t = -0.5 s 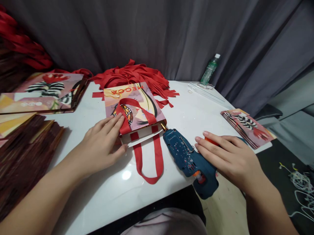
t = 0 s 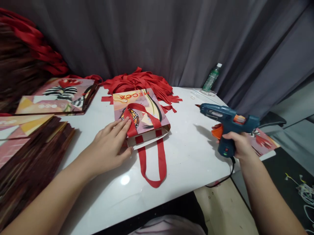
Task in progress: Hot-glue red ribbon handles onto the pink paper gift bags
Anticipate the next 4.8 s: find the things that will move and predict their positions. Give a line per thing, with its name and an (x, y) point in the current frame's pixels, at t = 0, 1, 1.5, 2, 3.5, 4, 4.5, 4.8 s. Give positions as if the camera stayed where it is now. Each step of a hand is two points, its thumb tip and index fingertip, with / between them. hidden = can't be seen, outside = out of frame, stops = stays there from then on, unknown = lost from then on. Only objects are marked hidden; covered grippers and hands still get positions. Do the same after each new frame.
blue hot glue gun: (230, 122) (212, 126) stops
left hand: (130, 144)/(130, 121) (130, 147)/(129, 122) (129, 147)/(130, 123) (130, 148)/(131, 123) (130, 149)/(132, 124) stops
right hand: (222, 133)/(219, 126) (210, 123)/(212, 129) (197, 190)/(187, 177) (175, 187)/(167, 180) (161, 152)/(161, 148) (144, 171)/(142, 160) (141, 169)/(137, 158) (140, 169)/(138, 157)

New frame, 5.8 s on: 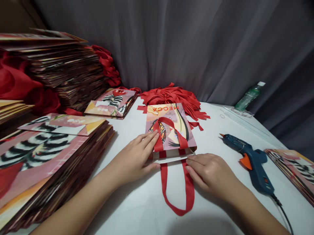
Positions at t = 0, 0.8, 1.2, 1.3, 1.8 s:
left hand: (160, 163)/(160, 135) (155, 157)/(159, 130) (169, 169)/(165, 161) (168, 163)/(166, 158) (166, 163)/(163, 163)
right hand: (190, 166)/(185, 164) (176, 162)/(174, 158) (177, 162)/(177, 165) (176, 160)/(176, 164) (182, 157)/(181, 159)

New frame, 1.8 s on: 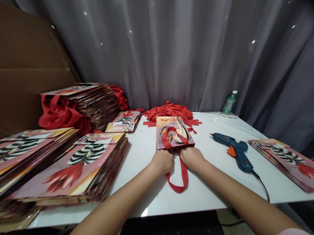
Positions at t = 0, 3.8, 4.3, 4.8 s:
left hand: (171, 159)/(169, 161) (171, 158)/(171, 158) (173, 154)/(172, 152) (171, 157)/(166, 161)

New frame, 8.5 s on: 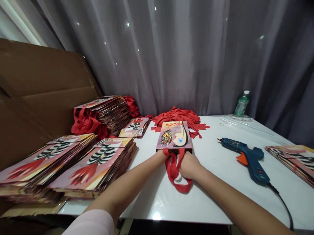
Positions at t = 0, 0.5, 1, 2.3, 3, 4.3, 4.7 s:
right hand: (180, 164)/(177, 161) (180, 164)/(178, 158) (181, 164)/(179, 163) (181, 161)/(181, 161) (181, 158)/(179, 157) (183, 160)/(181, 161) (195, 157)/(196, 164)

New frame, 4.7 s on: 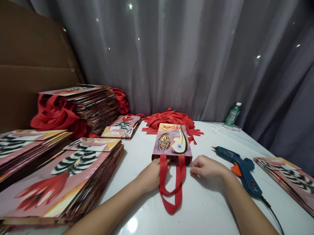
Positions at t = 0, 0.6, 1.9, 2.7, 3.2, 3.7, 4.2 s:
pink butterfly gift bag with red handles: (172, 141) (171, 140) (170, 141) (204, 123) (217, 119) (168, 151) (168, 179)
left hand: (166, 165)/(172, 161) (171, 167)/(173, 164) (149, 149)/(151, 149) (171, 169)/(171, 153) (164, 160)/(167, 148) (153, 142)/(159, 142) (155, 146)/(158, 151)
right hand: (193, 168)/(195, 175) (173, 165)/(171, 164) (192, 141)/(188, 147) (208, 136)/(206, 132) (210, 133)/(211, 129) (184, 147)/(177, 148) (183, 152)/(187, 155)

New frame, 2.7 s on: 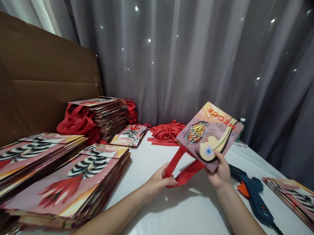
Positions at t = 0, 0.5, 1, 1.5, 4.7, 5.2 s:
pink butterfly gift bag with red handles: (210, 136) (223, 133) (174, 161) (172, 189) hidden hidden
left hand: (177, 180)/(177, 164) (171, 170)/(173, 159) (161, 151)/(166, 152) (163, 155)/(165, 160) unknown
right hand: (214, 150)/(212, 145) (215, 147)/(216, 142) (190, 158)/(183, 159) (189, 163)/(192, 167) unknown

